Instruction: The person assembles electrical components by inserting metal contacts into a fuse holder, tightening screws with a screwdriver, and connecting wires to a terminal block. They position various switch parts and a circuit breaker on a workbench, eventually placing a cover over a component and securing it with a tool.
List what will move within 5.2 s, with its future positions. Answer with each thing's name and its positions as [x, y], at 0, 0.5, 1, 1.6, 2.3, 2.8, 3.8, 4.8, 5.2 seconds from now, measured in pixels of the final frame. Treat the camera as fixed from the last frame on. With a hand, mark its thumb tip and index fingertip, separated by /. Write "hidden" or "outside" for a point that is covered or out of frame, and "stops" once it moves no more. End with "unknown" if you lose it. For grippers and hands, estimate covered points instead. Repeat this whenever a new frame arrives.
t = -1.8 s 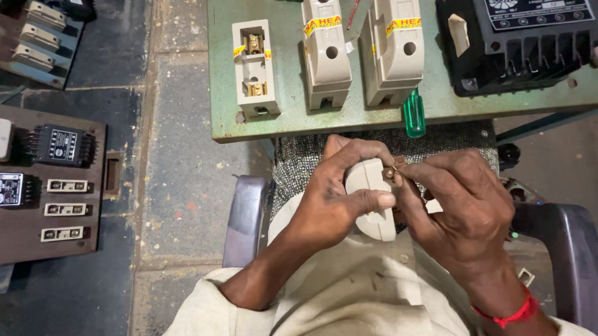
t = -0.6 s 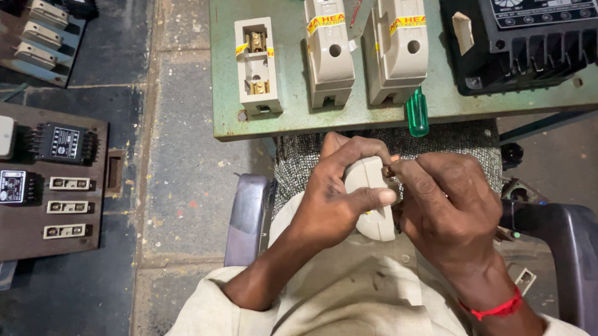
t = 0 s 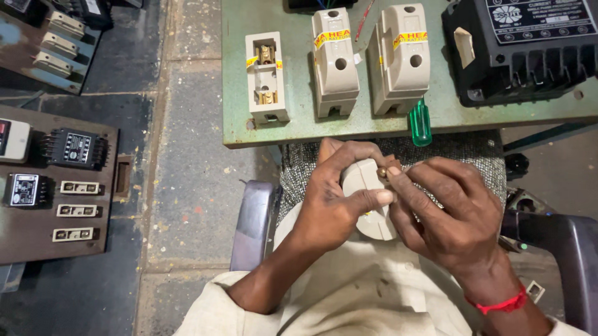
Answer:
cream porcelain fuse carrier with copper prongs: [369, 198] [357, 183] [320, 152] [295, 147] [289, 149] [290, 148] [293, 150] [307, 157] [310, 157]
screwdriver with green handle and yellow shaft: [419, 112] [423, 120] [510, 71] [408, 173] [412, 180] [412, 187] [416, 200] [417, 191] [420, 195]
left hand: [390, 200]/[384, 166] [377, 185]/[364, 149] [335, 149]/[315, 122] [314, 140]/[288, 116] [313, 150]/[288, 122] [314, 150]/[288, 122] [318, 153]/[293, 124] [332, 158]/[304, 132] [333, 159]/[310, 136]
right hand: [400, 195]/[396, 172] [411, 140]/[436, 105] [455, 166]/[460, 149] [429, 198]/[437, 178] [427, 204]/[434, 179] [420, 205]/[438, 176] [403, 225]/[432, 178] [420, 216]/[431, 187] [424, 220]/[433, 194]

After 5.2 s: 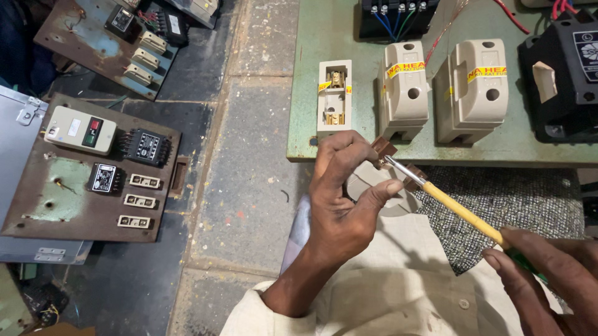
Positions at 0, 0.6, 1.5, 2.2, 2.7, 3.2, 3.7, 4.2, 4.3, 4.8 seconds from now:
cream porcelain fuse carrier with copper prongs: [378, 181] [385, 190] [380, 191] [373, 189] [368, 185] [366, 189] [368, 189] stops
screwdriver with green handle and yellow shaft: [492, 233] [500, 238] [502, 246] [495, 246] [504, 250] [494, 253] [493, 255] [493, 257] [485, 261] [486, 259]
left hand: [401, 185]/[381, 161] [402, 195]/[383, 167] [397, 191]/[370, 168] [394, 195]/[369, 172] [385, 191]/[367, 159] [385, 193]/[365, 159] [385, 193]/[367, 161] stops
right hand: [493, 260]/[506, 233] [504, 263]/[514, 239] [504, 264]/[517, 241] [496, 268]/[518, 239] [514, 282]/[531, 267] [508, 273]/[528, 257] [506, 277]/[524, 259] [504, 283]/[521, 260] [501, 283]/[518, 260] [498, 280]/[511, 255]

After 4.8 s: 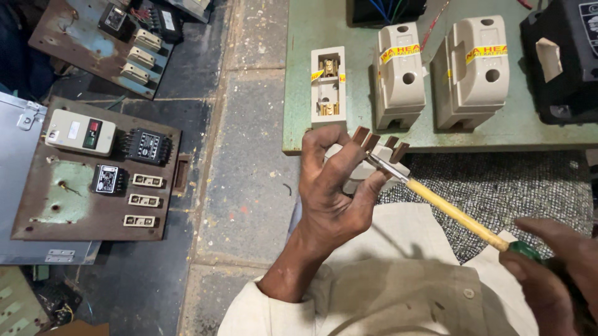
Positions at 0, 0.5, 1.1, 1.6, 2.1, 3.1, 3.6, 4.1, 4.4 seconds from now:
cream porcelain fuse carrier with copper prongs: [370, 167] [373, 164] [369, 163] [361, 154] [356, 139] [373, 127] [367, 127] [365, 126] [362, 122]
screwdriver with green handle and yellow shaft: [491, 239] [490, 240] [491, 234] [475, 220] [459, 200] [467, 189] [458, 194] [448, 196] [439, 184]
left hand: [384, 171]/[369, 135] [387, 171]/[371, 137] [382, 167]/[371, 144] [371, 160]/[361, 135] [369, 146]/[357, 120] [359, 100]/[369, 81] [360, 104]/[374, 85] [351, 103]/[369, 89] [351, 103]/[369, 86]
right hand: [504, 260]/[517, 234] [499, 261]/[514, 235] [485, 262]/[502, 237] [471, 243]/[482, 219] [475, 236]/[467, 192] [475, 228]/[470, 184] [460, 224]/[462, 191] [455, 230]/[448, 187] [465, 229]/[437, 188]

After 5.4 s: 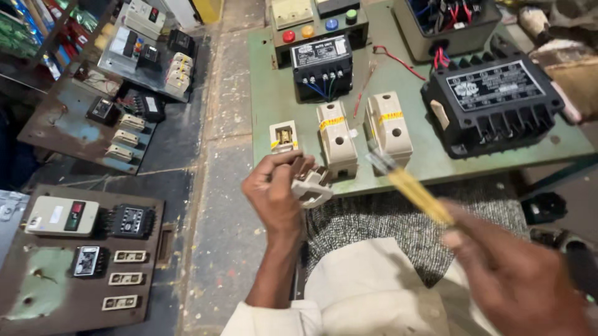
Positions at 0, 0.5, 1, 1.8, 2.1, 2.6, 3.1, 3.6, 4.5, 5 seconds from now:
cream porcelain fuse carrier with copper prongs: [307, 187] [337, 206] [347, 219] [357, 232] [357, 231] [353, 231] [350, 234] [306, 201] [331, 186] [331, 188]
screwdriver with green handle and yellow shaft: [444, 217] [432, 141] [411, 156] stops
left hand: [287, 166]/[300, 154] [296, 185]/[317, 167] [301, 199]/[325, 181] [324, 194]/[338, 201] [323, 195]/[336, 202] [318, 194]/[333, 201] [307, 191]/[329, 195] [296, 189]/[281, 158] [311, 188]/[298, 146] [313, 189]/[291, 142]
right hand: [455, 234]/[452, 192] [436, 157]/[436, 128] [367, 249]/[376, 197] [371, 267]/[380, 228] [371, 269]/[374, 227] [366, 272]/[374, 224] [363, 264]/[379, 213] [344, 227]/[334, 206] [343, 223]/[334, 181] [352, 219]/[337, 186]

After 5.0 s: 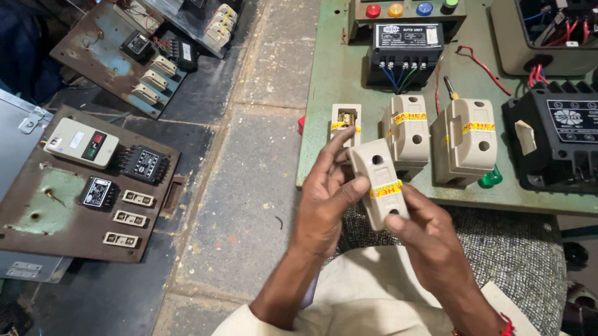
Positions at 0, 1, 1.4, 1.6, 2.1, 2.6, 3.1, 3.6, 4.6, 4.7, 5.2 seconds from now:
cream porcelain fuse carrier with copper prongs: [379, 184] [412, 199] [419, 148] [398, 129] [353, 130] [347, 138] [349, 126] [351, 116] [356, 108] [355, 112] [352, 119]
left hand: [369, 180]/[350, 126] [362, 218]/[340, 164] [352, 138]/[343, 118] [333, 128]/[336, 127] [327, 133]/[332, 130] [326, 106]/[333, 94] [346, 95]/[355, 86] [360, 114]/[360, 85] [371, 100]/[364, 76] [373, 99]/[363, 78] [369, 103]/[365, 77]
right hand: [393, 220]/[379, 184] [431, 188]/[406, 163] [420, 140]/[434, 111] [393, 109]/[413, 80] [351, 117]/[366, 95] [338, 103]/[356, 107] [370, 138]/[381, 96] [372, 161]/[419, 84] [380, 155]/[419, 81] [381, 154]/[415, 82] [394, 133]/[413, 82]

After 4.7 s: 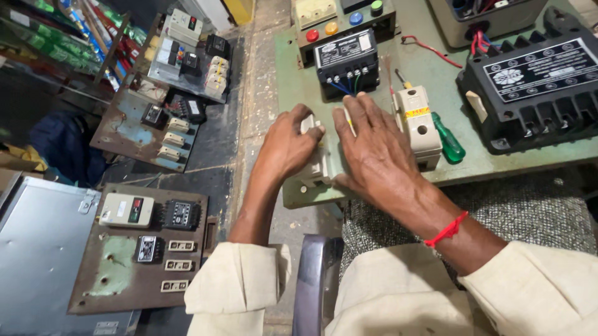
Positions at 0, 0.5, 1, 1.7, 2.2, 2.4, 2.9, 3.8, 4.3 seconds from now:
cream porcelain fuse carrier with copper prongs: [309, 145] [307, 152] [316, 152] [317, 152] [314, 155] [314, 153] [313, 144] [305, 168] [307, 166]
left hand: [318, 130]/[307, 113] [315, 135]/[308, 112] [318, 140]/[309, 117] [317, 134]/[313, 119] [328, 153]/[300, 120] [328, 156]/[304, 121] [324, 149]/[303, 113] [305, 128]/[302, 127] [315, 138]/[311, 128]
right hand: [339, 176]/[339, 108] [343, 154]/[340, 108] [344, 149]/[340, 105] [345, 156]/[340, 112] [328, 193]/[320, 125] [334, 191]/[317, 122] [324, 187]/[318, 119] [340, 191]/[336, 108] [351, 185]/[348, 101]

